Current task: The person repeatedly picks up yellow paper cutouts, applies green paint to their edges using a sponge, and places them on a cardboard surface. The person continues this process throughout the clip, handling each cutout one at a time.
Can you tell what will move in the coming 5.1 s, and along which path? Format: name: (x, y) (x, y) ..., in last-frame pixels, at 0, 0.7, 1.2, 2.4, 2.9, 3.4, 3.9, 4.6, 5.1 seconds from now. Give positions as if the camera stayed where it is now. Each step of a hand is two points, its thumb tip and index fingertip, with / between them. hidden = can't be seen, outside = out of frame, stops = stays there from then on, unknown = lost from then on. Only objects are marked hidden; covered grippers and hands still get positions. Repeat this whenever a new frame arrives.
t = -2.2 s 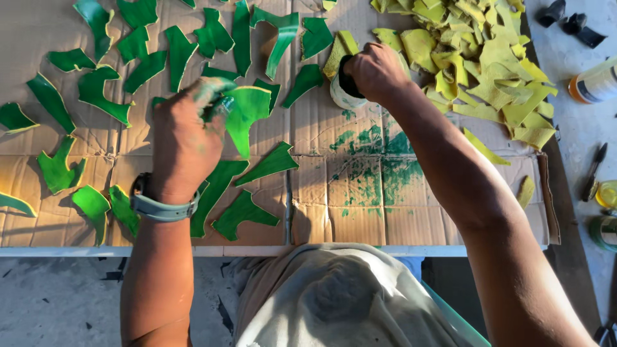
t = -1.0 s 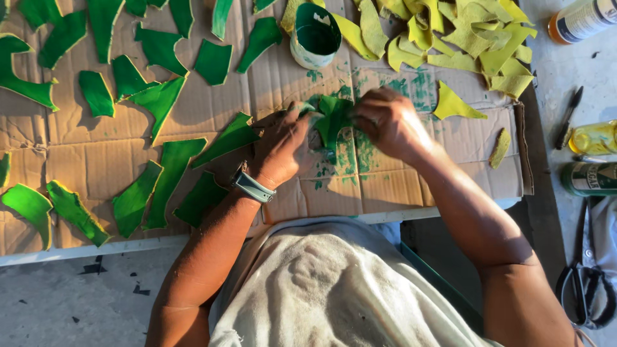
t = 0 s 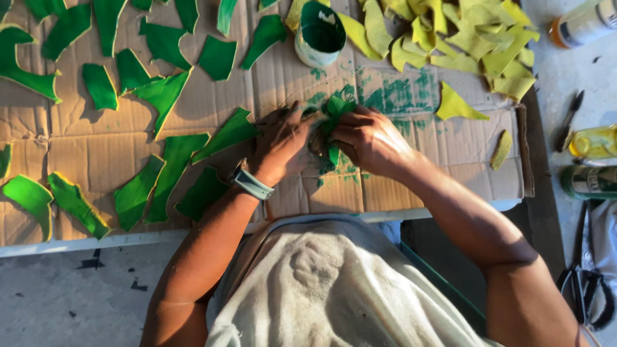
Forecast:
paint-soaked sponge: (330, 135) (330, 99) (333, 112) (327, 150) (337, 149) (350, 132) (353, 98) (390, 71) (429, 102)
green star-like cutout with a long point: (335, 116) (331, 126) (331, 131) (336, 115) (339, 114) (337, 116) (337, 116) (342, 123) (342, 123)
left hand: (300, 132)/(315, 114) (319, 150)/(313, 99) (307, 145)/(310, 99) (308, 139)/(314, 96) (303, 137)/(314, 99) (296, 129)/(303, 99) (299, 144)/(304, 98) (296, 145)/(311, 101) (310, 127)/(310, 129)
right hand: (340, 136)/(337, 129) (338, 98)/(336, 89) (342, 108)/(337, 99) (340, 146)/(337, 140) (347, 157)/(341, 150) (360, 132)/(359, 126) (352, 115)/(348, 105) (387, 76)/(385, 66) (420, 105)/(423, 99)

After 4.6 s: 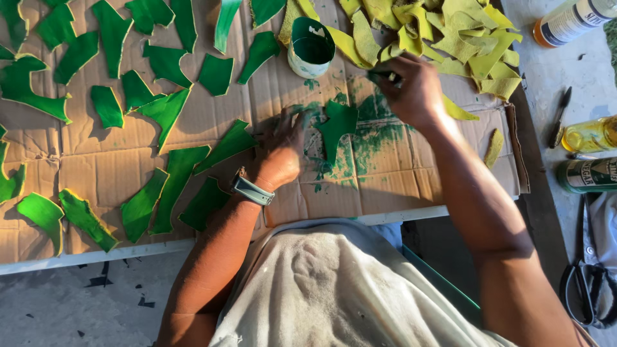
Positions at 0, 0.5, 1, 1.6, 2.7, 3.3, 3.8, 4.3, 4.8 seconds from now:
paint-soaked sponge: (380, 76) (419, 104) (425, 82) (426, 92) (398, 70) (315, 40) (398, 89) (382, 110) (367, 113)
green star-like cutout with a long point: (336, 125) (336, 125) (127, 135) (52, 157) (90, 145) stops
green forked cutout: (7, 181) (7, 181) (7, 181) (7, 181) (7, 181) outside (354, 141) (357, 127) (348, 133)
left hand: (293, 151)/(305, 109) (305, 133)/(306, 135) (106, 178)/(101, 161) (132, 179)/(77, 156) (113, 186)/(89, 182) outside (321, 157)/(326, 135) (327, 144)/(327, 133) (329, 160)/(324, 134)
right hand: (377, 81)/(374, 72) (410, 108)/(413, 102) (432, 96)/(432, 90) (425, 102)/(425, 95) (389, 78)/(395, 69) (334, 44)/(330, 49) (401, 95)/(397, 85) (389, 116)/(385, 106) (367, 130)/(365, 120)

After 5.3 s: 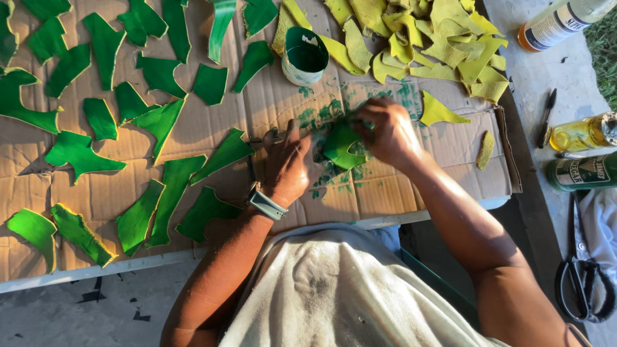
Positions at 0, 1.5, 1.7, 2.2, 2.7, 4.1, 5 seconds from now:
paint-soaked sponge: (355, 120) (342, 129) (365, 97) (339, 143) (353, 160) (354, 157) (338, 154)
left hand: (309, 153)/(315, 127) (302, 152)/(310, 146) (302, 153)/(311, 144) (306, 145)/(313, 135) (311, 149)/(311, 144) (307, 146)/(313, 138) (308, 140)/(313, 121)
right hand: (348, 127)/(347, 122) (349, 123)/(348, 117) (359, 111)/(356, 105) (348, 145)/(344, 137) (357, 161)/(355, 154) (354, 157)/(353, 150) (346, 162)/(343, 153)

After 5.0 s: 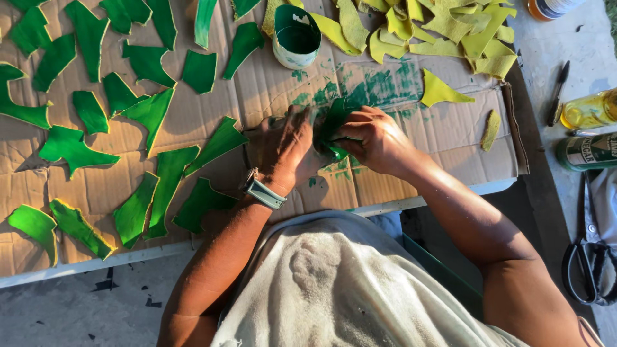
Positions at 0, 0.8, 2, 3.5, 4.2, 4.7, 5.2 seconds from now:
paint-soaked sponge: (334, 143) (354, 93) (355, 131) (417, 89) (366, 176) (380, 141) (359, 128)
green forked cutout: (333, 126) (340, 126) (336, 131) (340, 137) (336, 150) (52, 147) (7, 178)
left hand: (303, 129)/(309, 110) (321, 155)/(308, 109) (309, 146)/(316, 114) (317, 123)/(328, 98) (322, 127)/(315, 119) outside/(6, 152) outside
right hand: (342, 151)/(339, 142) (350, 114)/(345, 106) (367, 134)/(362, 128) (412, 103)/(411, 97) (379, 174)/(374, 174) (386, 139)/(378, 139) (379, 126)/(370, 119)

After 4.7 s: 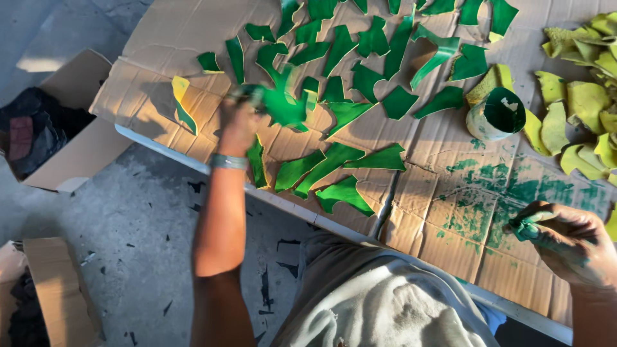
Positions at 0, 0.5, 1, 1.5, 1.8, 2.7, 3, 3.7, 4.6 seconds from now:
paint-soaked sponge: (526, 227) (510, 206) (485, 106) (529, 101) (521, 176) (484, 171) (469, 192) (469, 158) (448, 239)
green forked cutout: (282, 102) (239, 107) stops
green tapered cutout: (232, 141) (232, 141) (204, 160) (466, 182) (471, 174) (464, 174) (459, 179) stops
left hand: (259, 93)/(264, 92) (210, 106)/(208, 107) (201, 171)/(200, 162) (421, 201)/(433, 191) (425, 206)/(440, 195) (423, 199)/(442, 181) (413, 194)/(428, 186) (409, 196)/(414, 194) (422, 201)/(440, 179)
right hand: (534, 230)/(525, 226) (533, 215)/(528, 204) (501, 110)/(501, 102) (521, 111)/(525, 102) (517, 189)/(519, 178) (475, 180)/(478, 172) (469, 190)/(468, 185) (468, 168)/(468, 163) (449, 240)/(446, 234)

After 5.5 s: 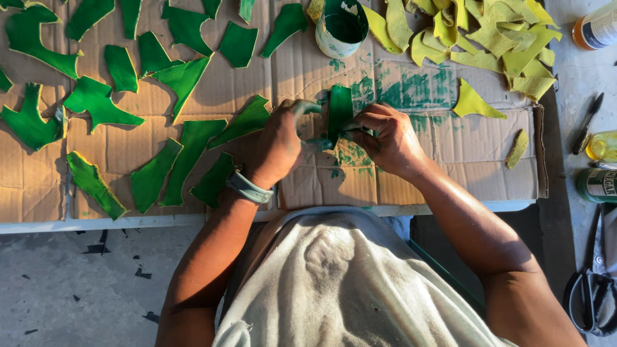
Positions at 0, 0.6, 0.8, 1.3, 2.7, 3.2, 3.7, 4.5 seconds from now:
paint-soaked sponge: (347, 133) (353, 82) (351, 133) (372, 90) (401, 110) (407, 95) (354, 20) (390, 140)
green tapered cutout: (339, 111) (336, 113) (337, 111) (324, 102) (7, 134) (7, 134) (7, 134) hidden
long curved green and yellow cutout: hidden hidden hidden hidden outside outside outside (369, 128)
left hand: (292, 131)/(308, 107) (310, 148)/(316, 124) (303, 146)/(312, 128) (288, 144)/(291, 132) (21, 187)/outside outside (30, 148)/(3, 125) (337, 137)/(350, 128)
right hand: (352, 137)/(350, 127) (354, 93)/(351, 84) (360, 135)/(357, 127) (372, 94)/(367, 85) (404, 115)/(403, 109) (403, 90)/(405, 88) (364, 17)/(362, 22) (394, 144)/(391, 136)

